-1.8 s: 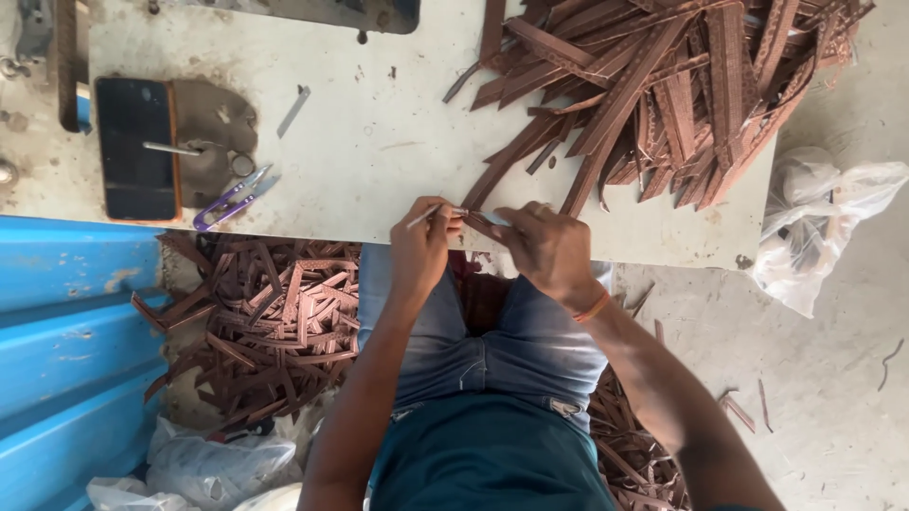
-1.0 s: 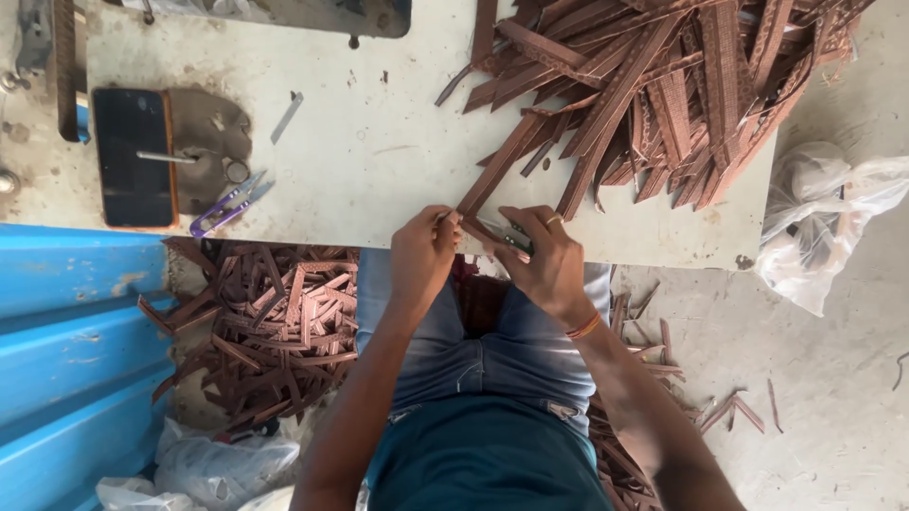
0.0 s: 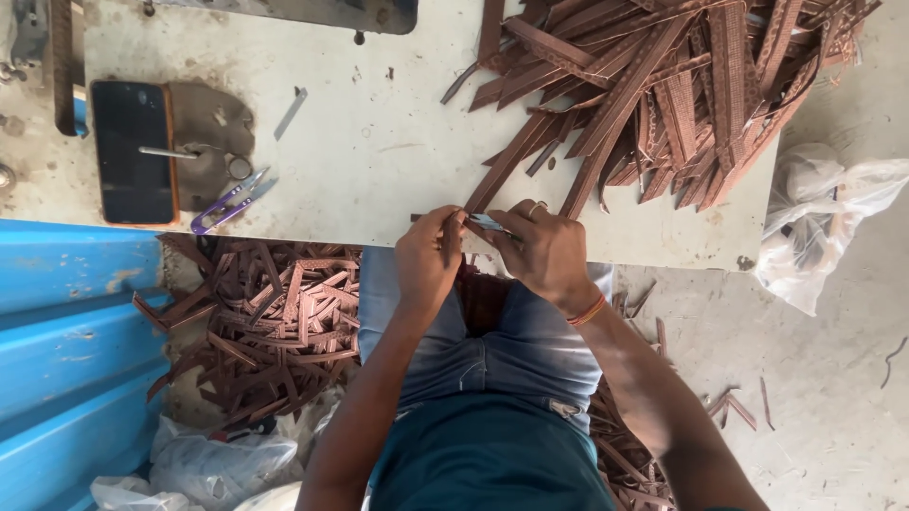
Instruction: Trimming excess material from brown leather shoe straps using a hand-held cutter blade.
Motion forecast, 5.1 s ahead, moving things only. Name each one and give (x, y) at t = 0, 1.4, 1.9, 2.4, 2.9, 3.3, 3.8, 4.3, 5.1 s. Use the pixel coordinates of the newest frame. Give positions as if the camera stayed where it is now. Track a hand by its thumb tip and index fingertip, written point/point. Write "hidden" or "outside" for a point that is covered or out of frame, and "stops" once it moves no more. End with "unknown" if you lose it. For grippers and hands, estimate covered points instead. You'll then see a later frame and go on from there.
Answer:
green-handled thread snips: (491, 224) (487, 226) (492, 222) (502, 223) (509, 244) (483, 222) (503, 238) (377, 333) (697, 106)
brown leather strap: (476, 206) (475, 205) (478, 205) (477, 207) (466, 212) (468, 202) (465, 210) (314, 277) hidden
left hand: (460, 218)/(460, 210) (453, 216)/(456, 211) (453, 217)/(456, 210) (449, 214)/(454, 209) (431, 211)/(435, 211) (439, 211)/(438, 214) (422, 219)/(427, 216) (435, 279)/(447, 285) (483, 296)/(486, 284)
right hand: (492, 231)/(495, 219) (485, 232)/(489, 218) (490, 227)/(495, 216) (491, 227)/(501, 218) (487, 243)/(502, 212) (475, 229)/(483, 210) (477, 244)/(500, 216) (386, 326)/(374, 284) (664, 92)/(663, 78)

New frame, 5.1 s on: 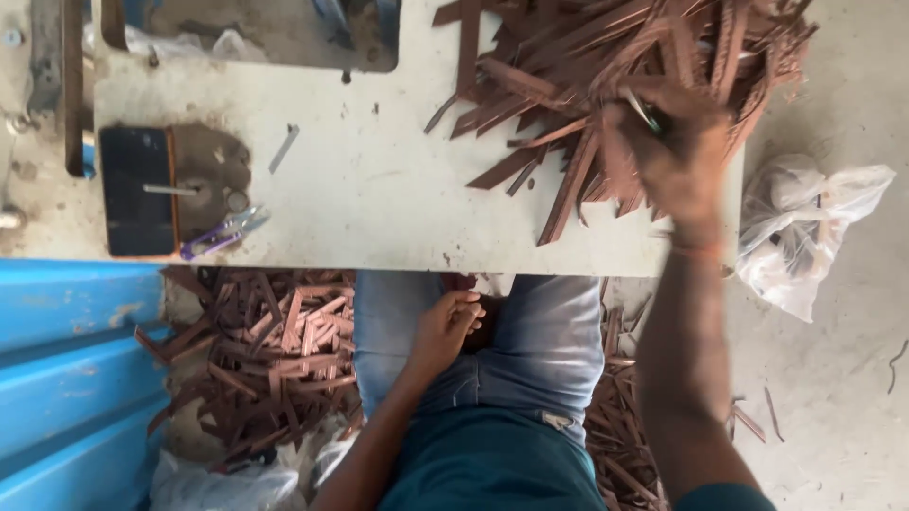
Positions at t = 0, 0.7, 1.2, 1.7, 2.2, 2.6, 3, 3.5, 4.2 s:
green-handled thread snips: (646, 114) (502, 210) (510, 232) (502, 240) (489, 229) (493, 233) (489, 228) stops
brown leather strap: hidden (457, 196) (470, 200) (475, 207) stops
left hand: (474, 305)/(477, 294) (456, 236)/(457, 222) (464, 210)/(460, 211) (465, 220)/(467, 219) stops
right hand: (616, 103)/(615, 91) (492, 213)/(500, 194) (493, 221)/(501, 211) (494, 239)/(503, 220) (495, 234)/(495, 227) (497, 239)/(498, 228) (496, 234)/(495, 224) (494, 234)/(497, 222) (494, 224)/(493, 226)

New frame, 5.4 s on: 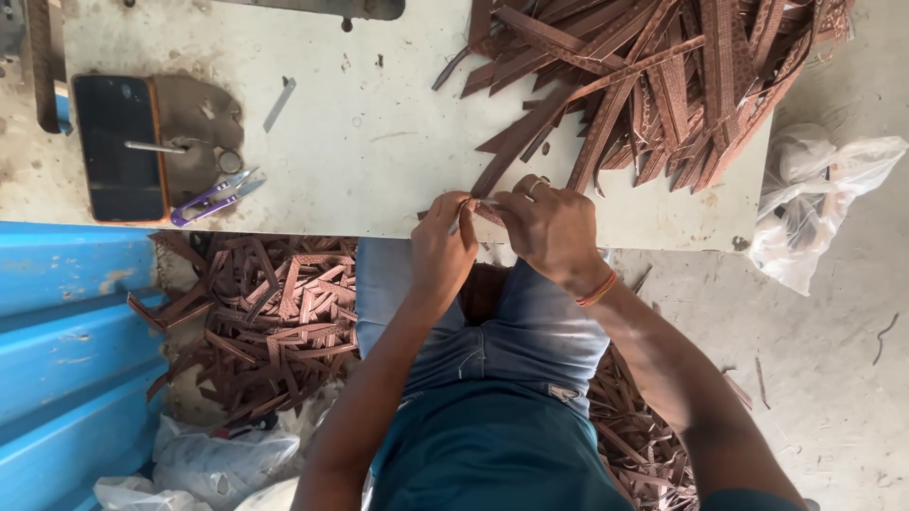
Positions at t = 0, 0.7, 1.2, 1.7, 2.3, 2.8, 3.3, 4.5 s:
green-handled thread snips: (490, 204) (498, 206) (494, 212) (507, 213) (490, 208) (515, 219) (525, 213) (485, 211)
right hand: (496, 207)/(500, 200) (498, 206)/(499, 200) (500, 214)/(501, 207) (499, 220)/(505, 211) (500, 207)/(499, 204) (501, 225)/(523, 198) (509, 221)/(531, 196) (492, 211)/(490, 206)

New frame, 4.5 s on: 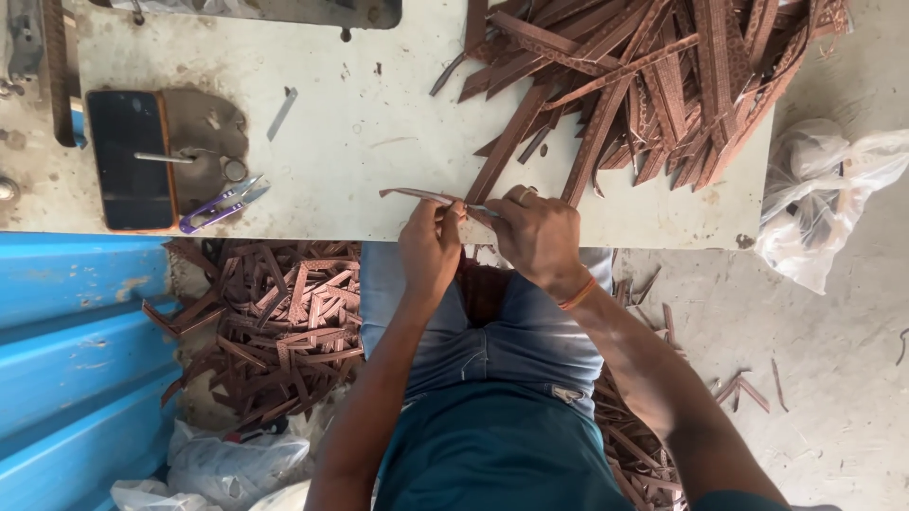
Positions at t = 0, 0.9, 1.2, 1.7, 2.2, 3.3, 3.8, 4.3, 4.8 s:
green-handled thread snips: (486, 212) (492, 212) (490, 209) (487, 209) (490, 225) (595, 157) (589, 242) (522, 215) (503, 229)
brown leather strap: (476, 196) (477, 194) (476, 194) (473, 197) (338, 252) hidden hidden hidden hidden
left hand: (458, 205)/(455, 203) (458, 206)/(455, 204) (458, 207)/(455, 204) (449, 210)/(451, 205) (357, 251)/(364, 249) (496, 274)/(497, 268) (483, 246)/(456, 201) (456, 196)/(462, 197) (481, 226)/(463, 202)
right hand: (492, 211)/(490, 206) (491, 216)/(495, 202) (488, 217)/(491, 204) (483, 211)/(487, 204) (482, 226)/(496, 208) (592, 159)/(627, 137) (560, 219)/(560, 190) (504, 215)/(509, 191) (495, 224)/(503, 208)

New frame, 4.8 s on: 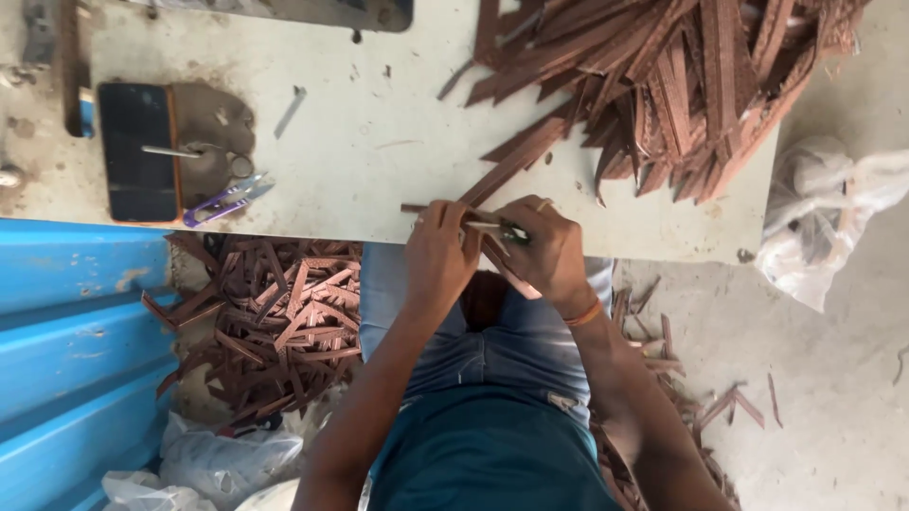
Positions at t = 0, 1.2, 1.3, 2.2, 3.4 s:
green-handled thread snips: (503, 230) (483, 219) (481, 219) (482, 214) (484, 209)
left hand: (481, 227)/(464, 202) (470, 207)/(471, 205) stops
right hand: (495, 225)/(503, 210) (481, 221)/(488, 214) (486, 216)/(489, 211) (492, 218)/(489, 207) (492, 210)/(483, 200)

